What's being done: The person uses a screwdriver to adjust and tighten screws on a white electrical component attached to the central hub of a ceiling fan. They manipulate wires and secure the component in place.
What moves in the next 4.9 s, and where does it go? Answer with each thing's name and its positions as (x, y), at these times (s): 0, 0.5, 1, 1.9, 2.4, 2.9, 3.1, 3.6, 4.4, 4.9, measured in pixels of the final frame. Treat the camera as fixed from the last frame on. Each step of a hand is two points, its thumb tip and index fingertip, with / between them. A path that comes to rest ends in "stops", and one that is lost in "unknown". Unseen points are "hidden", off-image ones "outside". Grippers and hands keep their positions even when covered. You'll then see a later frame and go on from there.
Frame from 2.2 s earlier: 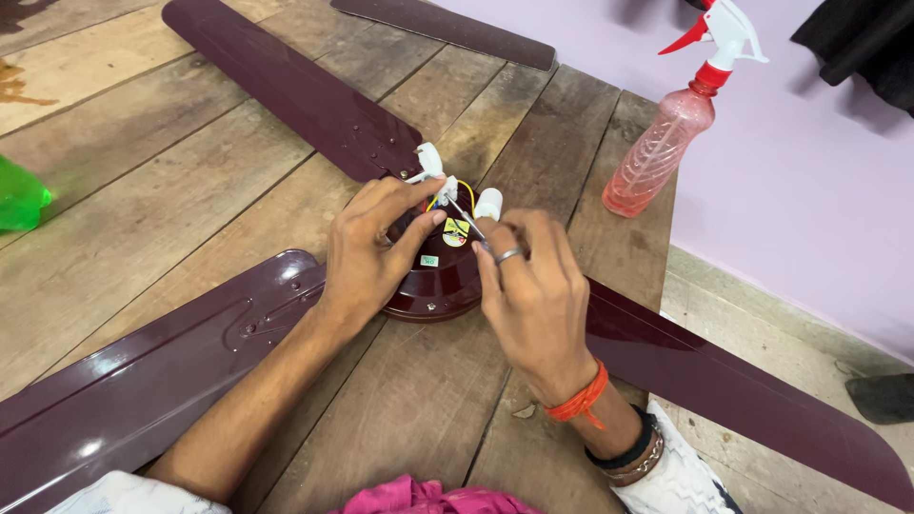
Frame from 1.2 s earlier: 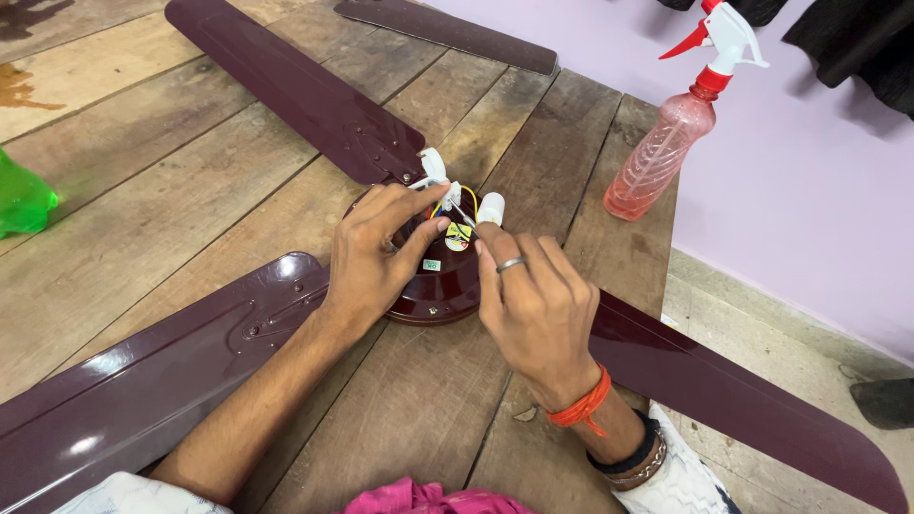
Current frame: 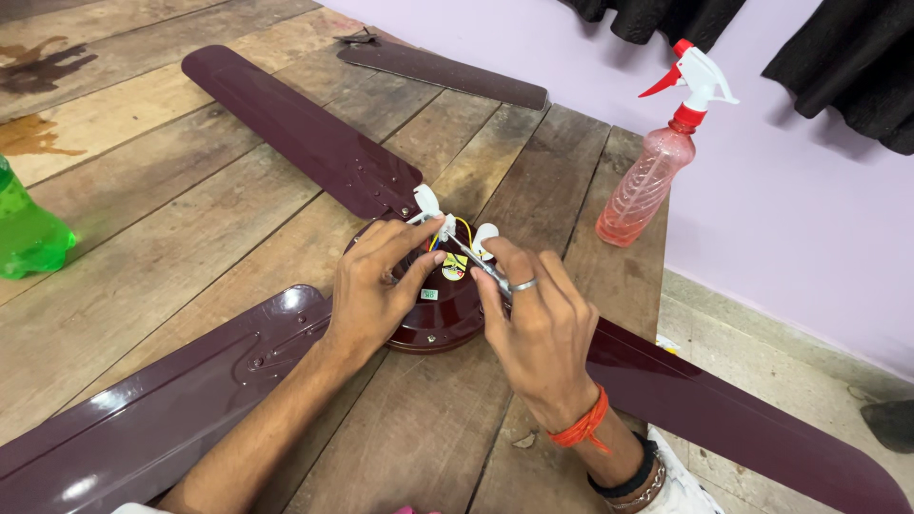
clear-handled tester screwdriver with red cap: (488, 270) (486, 269) (509, 244) (464, 231) (453, 247) (465, 246) stops
left hand: (442, 258)/(440, 216) (436, 255)/(437, 219) (429, 240)/(429, 229) (427, 233)/(425, 226) (423, 237)/(422, 224) (432, 239)/(428, 225) (432, 237)/(430, 227) (431, 235)/(424, 217) (421, 245)/(422, 228) (430, 250)/(433, 248)
right hand: (481, 269)/(491, 242) (482, 277)/(484, 252) (488, 250)/(495, 225) (442, 236)/(453, 209) (450, 242)/(449, 209) stops

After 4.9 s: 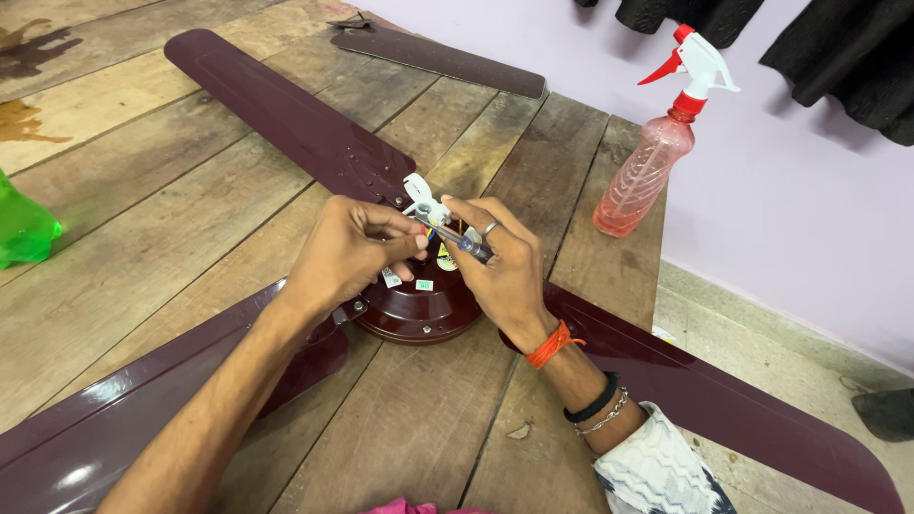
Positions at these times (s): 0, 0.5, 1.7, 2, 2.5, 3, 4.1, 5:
clear-handled tester screwdriver with red cap: (460, 240) (460, 238) (458, 239) (456, 243) (456, 242) (458, 241) (462, 241) (492, 252)
left hand: (423, 240)/(426, 237) (415, 228)/(414, 219) (420, 230)/(414, 226) (416, 237)/(420, 218) (407, 226)/(423, 213) (417, 224)/(424, 213) (411, 220)/(445, 196) (428, 225)/(452, 199)
right hand: (446, 237)/(445, 198) (448, 237)/(448, 195) (447, 237)/(446, 197) (442, 234)/(445, 196) (441, 234)/(447, 197) (445, 237)/(449, 195) (449, 238)/(450, 203) (473, 249)/(485, 212)

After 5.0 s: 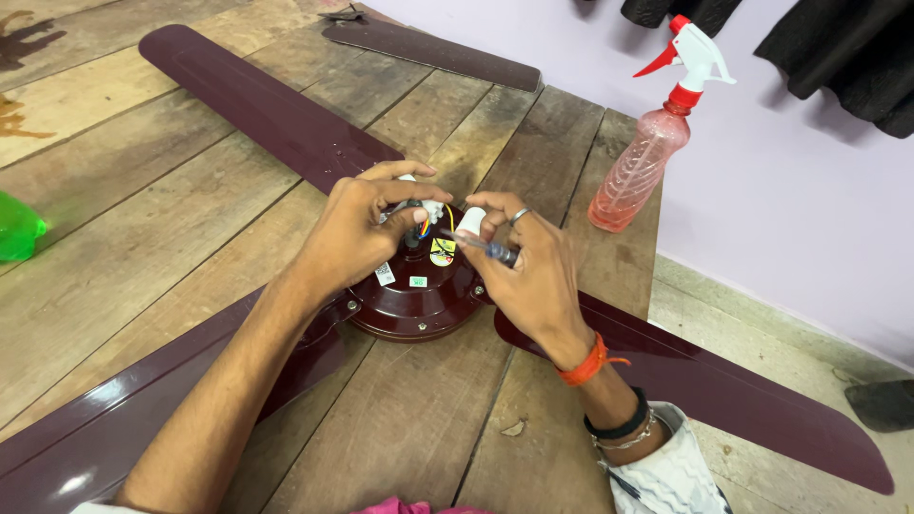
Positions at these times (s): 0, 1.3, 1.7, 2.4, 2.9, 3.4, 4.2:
right hand: (464, 245)/(476, 207) (481, 254)/(479, 228) (479, 253)/(480, 229) (476, 254)/(476, 231) (472, 253)/(482, 230) (490, 243)/(496, 233) (491, 256)/(488, 244)

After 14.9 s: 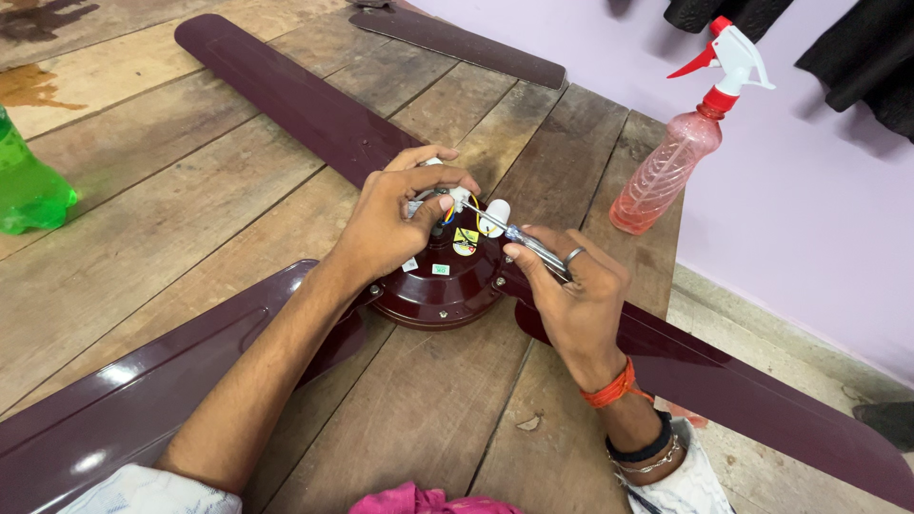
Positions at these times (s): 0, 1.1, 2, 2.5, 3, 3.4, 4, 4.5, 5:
clear-handled tester screwdriver with red cap: (520, 238) (520, 245) (515, 246) (513, 248) (509, 249) (520, 249) (560, 250) (515, 244) (484, 219)
left hand: (445, 203)/(471, 183) (447, 206)/(473, 185) (447, 205)/(470, 184) (443, 204)/(472, 184) (445, 205)/(471, 184) (448, 211)/(476, 187) (418, 195)/(424, 153) (427, 242)/(426, 173) (414, 243)/(424, 175)
right hand: (511, 249)/(526, 230) (513, 251)/(531, 243) (516, 248)/(524, 241) (517, 245)/(522, 244) (517, 244)/(521, 252) (523, 246)/(540, 246) (540, 252)/(563, 237) (520, 248)/(549, 209) (479, 219)/(525, 167)

